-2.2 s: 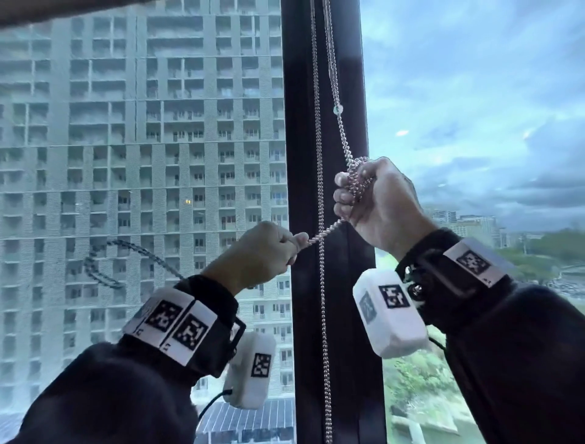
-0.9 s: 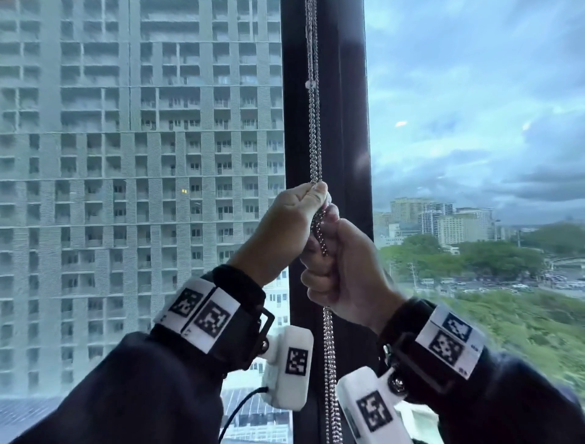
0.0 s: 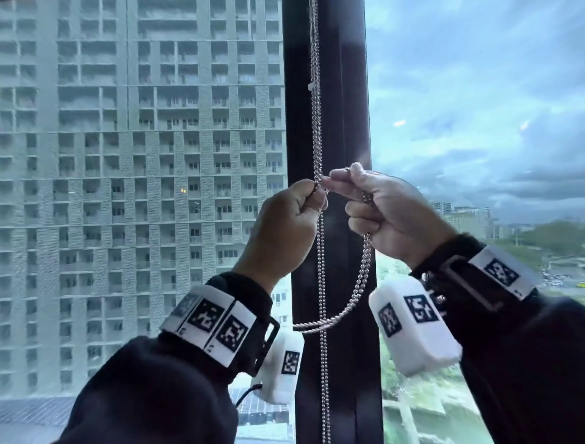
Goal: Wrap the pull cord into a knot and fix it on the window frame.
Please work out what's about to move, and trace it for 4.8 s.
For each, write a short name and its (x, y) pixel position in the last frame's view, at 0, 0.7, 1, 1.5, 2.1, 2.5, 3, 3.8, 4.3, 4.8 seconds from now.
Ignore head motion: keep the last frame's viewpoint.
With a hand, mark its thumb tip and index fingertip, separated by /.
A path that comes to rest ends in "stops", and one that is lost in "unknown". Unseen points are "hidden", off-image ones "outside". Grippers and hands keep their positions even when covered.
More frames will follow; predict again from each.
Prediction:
silver beaded pull cord: (321, 194) (320, 190) (319, 182) (316, 188) (315, 194) (325, 182) (328, 190) (330, 181) (326, 201) (335, 219)
left hand: (320, 192)/(317, 212) (332, 197)/(327, 191) (326, 166)/(310, 165) (309, 183)/(338, 188) (339, 168)/(329, 195) (335, 182)/(338, 184) (327, 153)/(328, 178) (298, 211)/(264, 244) (326, 254)/(299, 280) (304, 215)/(314, 228)
right hand: (351, 166)/(336, 178) (328, 147)/(328, 164) (333, 145)/(335, 162) (330, 155)/(329, 177) (332, 188)/(322, 190) (325, 187)/(340, 222) (348, 177)/(351, 205) (343, 180)/(334, 176) (327, 202)/(303, 187) (327, 188)/(330, 216)

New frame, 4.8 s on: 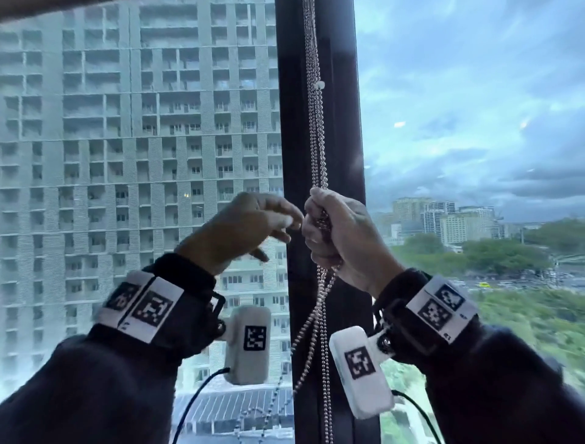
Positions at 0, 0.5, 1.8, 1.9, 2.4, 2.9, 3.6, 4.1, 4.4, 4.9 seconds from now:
silver beaded pull cord: (323, 220) (321, 215) (308, 215) (309, 203) (306, 205) (308, 194) (311, 207) (311, 197) (318, 192) (321, 192)
left hand: (295, 217)/(304, 229) (339, 227)/(336, 230) (308, 181)/(298, 217) (310, 183)/(302, 219) (305, 195)/(303, 205) (302, 152)/(301, 176) (326, 191)/(326, 205) (316, 197)/(323, 192) (309, 183)/(314, 190) (315, 212)/(313, 240)
right hand: (315, 190)/(318, 217) (321, 235)/(309, 264) (338, 197)/(331, 210) (336, 188)/(328, 198) (311, 152)/(304, 172) (320, 155)/(316, 174) (334, 182)/(325, 193) (322, 200)/(321, 227) (345, 189)/(355, 215) (336, 186)/(314, 170)

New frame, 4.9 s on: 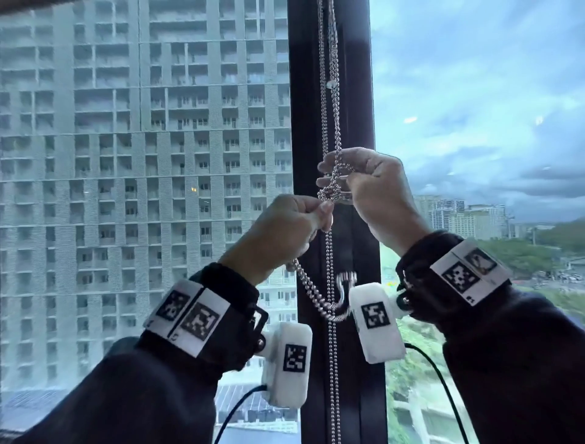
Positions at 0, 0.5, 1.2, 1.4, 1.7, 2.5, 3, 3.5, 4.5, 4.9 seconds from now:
silver beaded pull cord: (334, 186) (328, 210) (319, 219) (324, 217) (315, 214) (302, 209) (305, 192) (295, 188) (314, 198) (313, 190)
left hand: (328, 206)/(326, 235) (345, 255)/(336, 281) (328, 286)/(325, 305) (303, 196)/(308, 218) (313, 136)/(331, 147) (300, 131)/(309, 149) (303, 146)/(310, 174) (309, 169)/(306, 160) (300, 168)/(328, 174) (327, 160)/(313, 166)
right hand: (349, 180)/(327, 164) (317, 163)/(322, 190) (316, 181)/(315, 207) (320, 184)/(317, 208) (306, 178)/(309, 207) (311, 212)/(310, 252) (346, 151)/(328, 171) (307, 146)/(302, 161) (322, 146)/(331, 164) (321, 175)/(315, 168)

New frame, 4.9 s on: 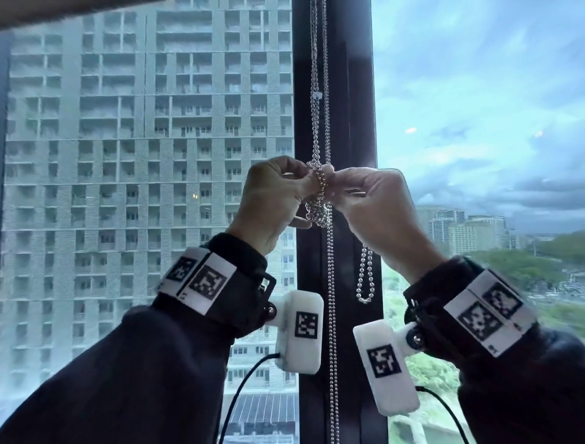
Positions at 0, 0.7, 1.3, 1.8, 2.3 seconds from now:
silver beaded pull cord: (317, 201) (324, 202) (331, 205) (321, 219) (323, 225)
left hand: (331, 173)/(317, 179) (310, 177)/(298, 181) (334, 231)/(330, 258) (337, 252)/(332, 279) (301, 214)/(297, 244)
right hand: (324, 187)/(319, 180) (343, 185)/(342, 202) (331, 195)/(309, 187) (313, 176)/(300, 188) (322, 192)/(317, 216)

